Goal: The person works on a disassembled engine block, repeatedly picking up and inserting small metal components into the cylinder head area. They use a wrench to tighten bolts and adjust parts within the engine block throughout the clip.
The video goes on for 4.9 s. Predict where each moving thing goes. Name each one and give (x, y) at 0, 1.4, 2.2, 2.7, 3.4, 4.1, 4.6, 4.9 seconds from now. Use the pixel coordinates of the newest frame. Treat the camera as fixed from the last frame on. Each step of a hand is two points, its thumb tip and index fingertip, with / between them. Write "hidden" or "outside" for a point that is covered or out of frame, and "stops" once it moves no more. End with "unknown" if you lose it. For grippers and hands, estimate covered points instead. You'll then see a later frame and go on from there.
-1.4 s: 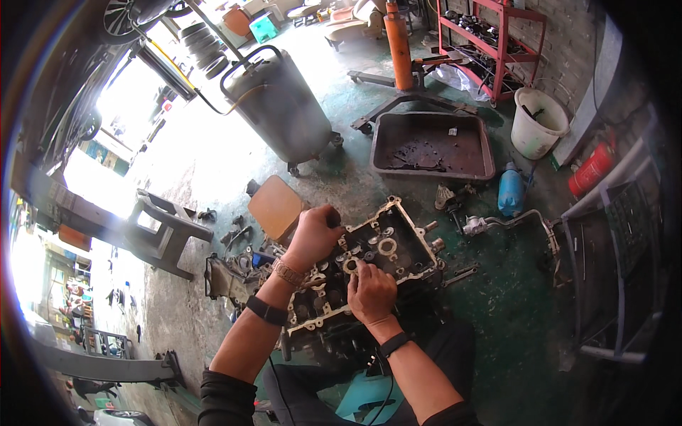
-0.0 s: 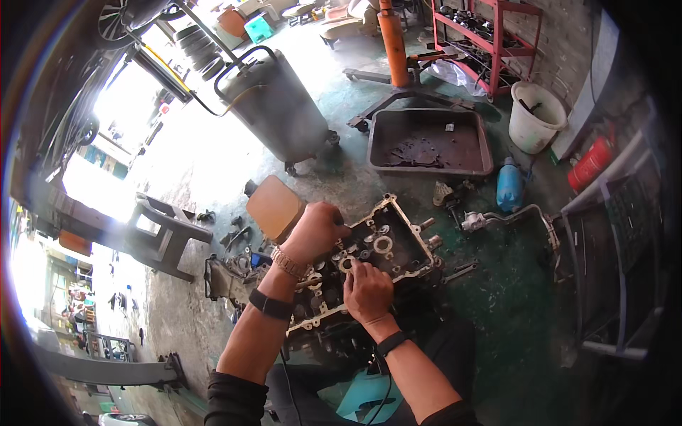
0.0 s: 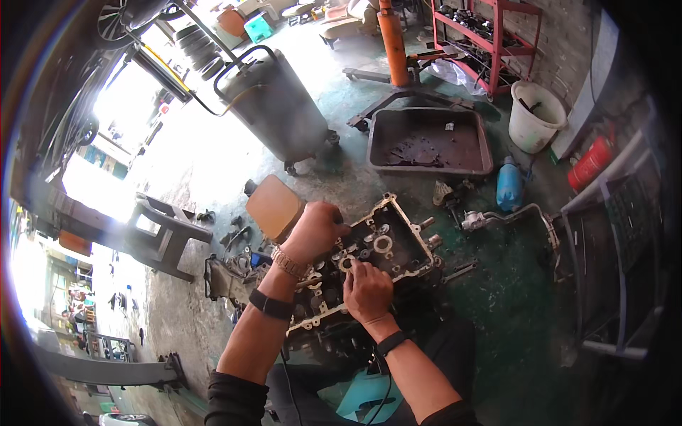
left hand: (346, 232)/(337, 225) (336, 217)/(343, 207) (345, 214)/(338, 214) (338, 220)/(332, 220) (338, 227)/(333, 225) (341, 221)/(339, 225) (343, 226)/(342, 227) (348, 222)/(345, 221)

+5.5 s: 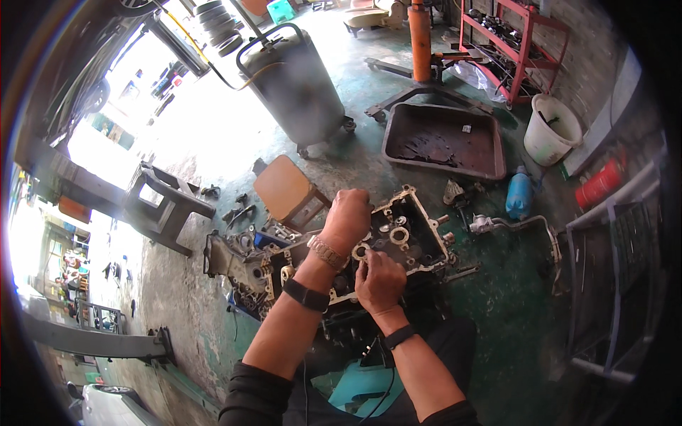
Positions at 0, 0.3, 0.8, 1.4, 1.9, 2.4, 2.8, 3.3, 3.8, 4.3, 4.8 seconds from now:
long dark cylinder head bolt: hidden hidden hidden (386, 207) (389, 210) (378, 214) (367, 218) (389, 195) (384, 204) (373, 211) (370, 208)
left hand: (368, 209)/(363, 208) (369, 207)/(360, 208) (378, 202)/(370, 200) (384, 209)/(379, 205) (385, 236)/(383, 230) (378, 268)/(377, 264) (377, 272)/(369, 271) (378, 280)/(370, 276) stops
right hand: (365, 262)/(367, 251) (367, 262)/(370, 252) (385, 255)/(385, 243) (390, 207)/(389, 193) (390, 202)/(386, 189) (382, 204)/(381, 191) (374, 209)/(368, 195) (404, 188)/(405, 171) (398, 198)/(397, 182) (384, 207)/(378, 192) (376, 199)/(370, 185)

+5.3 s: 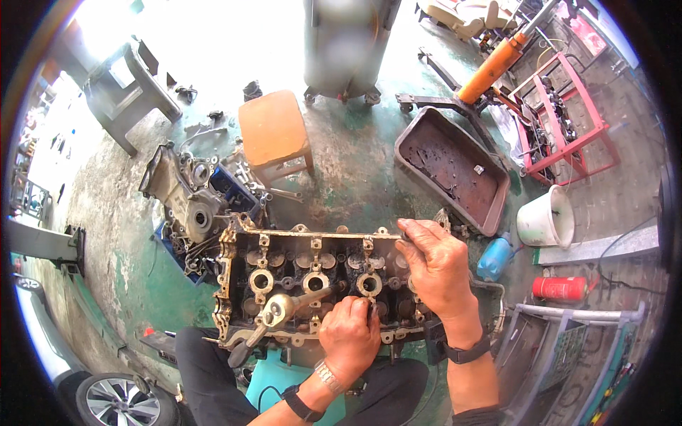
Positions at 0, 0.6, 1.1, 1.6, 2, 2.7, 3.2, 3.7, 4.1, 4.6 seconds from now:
long dark cylinder head bolt: (399, 241) (415, 244) (467, 295) (466, 309) (456, 313) (460, 312) (460, 310) (461, 309) (459, 314) (454, 315)
left hand: (375, 313)/(367, 307) (377, 305)/(368, 304) (372, 305)/(362, 302) (364, 301)/(357, 299) (362, 300)/(354, 298) (364, 301)/(357, 298) (364, 303)/(356, 298) stops
right hand: (402, 243)/(403, 223) (438, 233)/(444, 215) (490, 291)/(499, 275) (479, 308)/(490, 294) (467, 313)/(476, 299) (473, 313)/(479, 298) (476, 309)/(482, 292) (474, 309)/(481, 294) (468, 317)/(473, 302) (461, 318)/(466, 303)

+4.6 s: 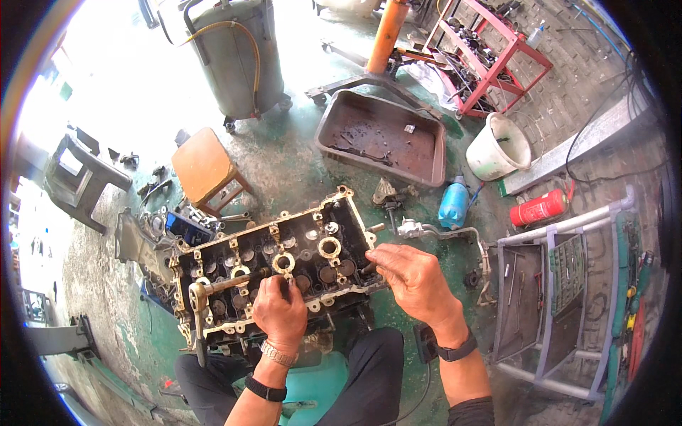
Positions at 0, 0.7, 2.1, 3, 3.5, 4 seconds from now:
right hand: (381, 268)/(374, 252) (379, 268)/(373, 251) (384, 254)/(381, 244) (373, 263)/(386, 226) (366, 271)/(366, 258) (372, 265)/(372, 264)

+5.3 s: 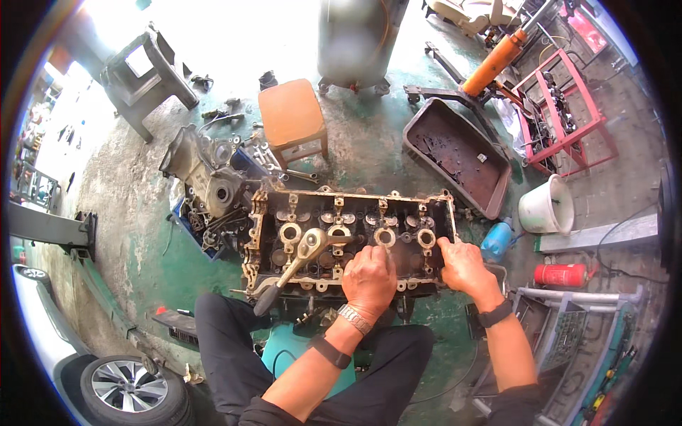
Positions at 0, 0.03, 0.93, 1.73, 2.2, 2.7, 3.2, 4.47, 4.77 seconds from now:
right hand: (450, 263)/(444, 244) (451, 264)/(445, 244) (448, 269)/(442, 249) (446, 270)/(445, 252) (447, 268)/(442, 248) (449, 262)/(450, 244) (464, 245)/(470, 238) (464, 253)/(469, 244) (465, 254)/(469, 244)

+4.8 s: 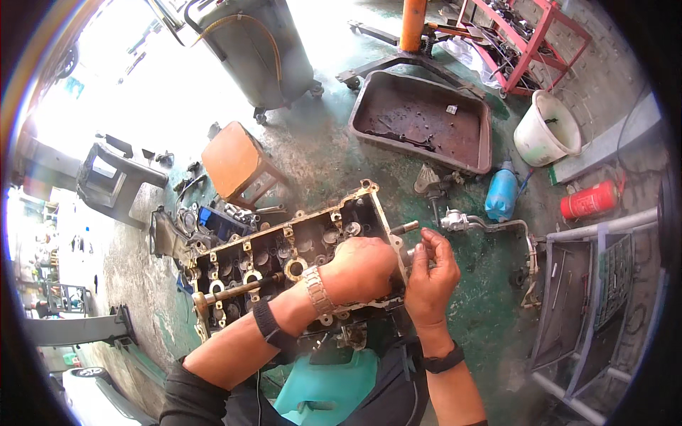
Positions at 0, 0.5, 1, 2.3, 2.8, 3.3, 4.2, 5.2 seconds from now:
long dark cylinder head bolt: hidden hidden hidden hidden hidden (374, 262) (148, 307) (173, 329)
left hand: (382, 284)/(377, 276) (376, 280)/(389, 271) (379, 282)/(374, 276) (378, 277)/(370, 274) (386, 284)/(373, 273) (352, 261)/(347, 252) (121, 308)/(126, 302) (165, 330)/(167, 321)
right hand: (421, 248)/(425, 234) (423, 245)/(425, 233) (420, 248)/(421, 236) (419, 247)/(420, 237) (420, 248)/(420, 237) (419, 247)/(420, 236) (413, 229)/(424, 225) (419, 227)/(434, 226)

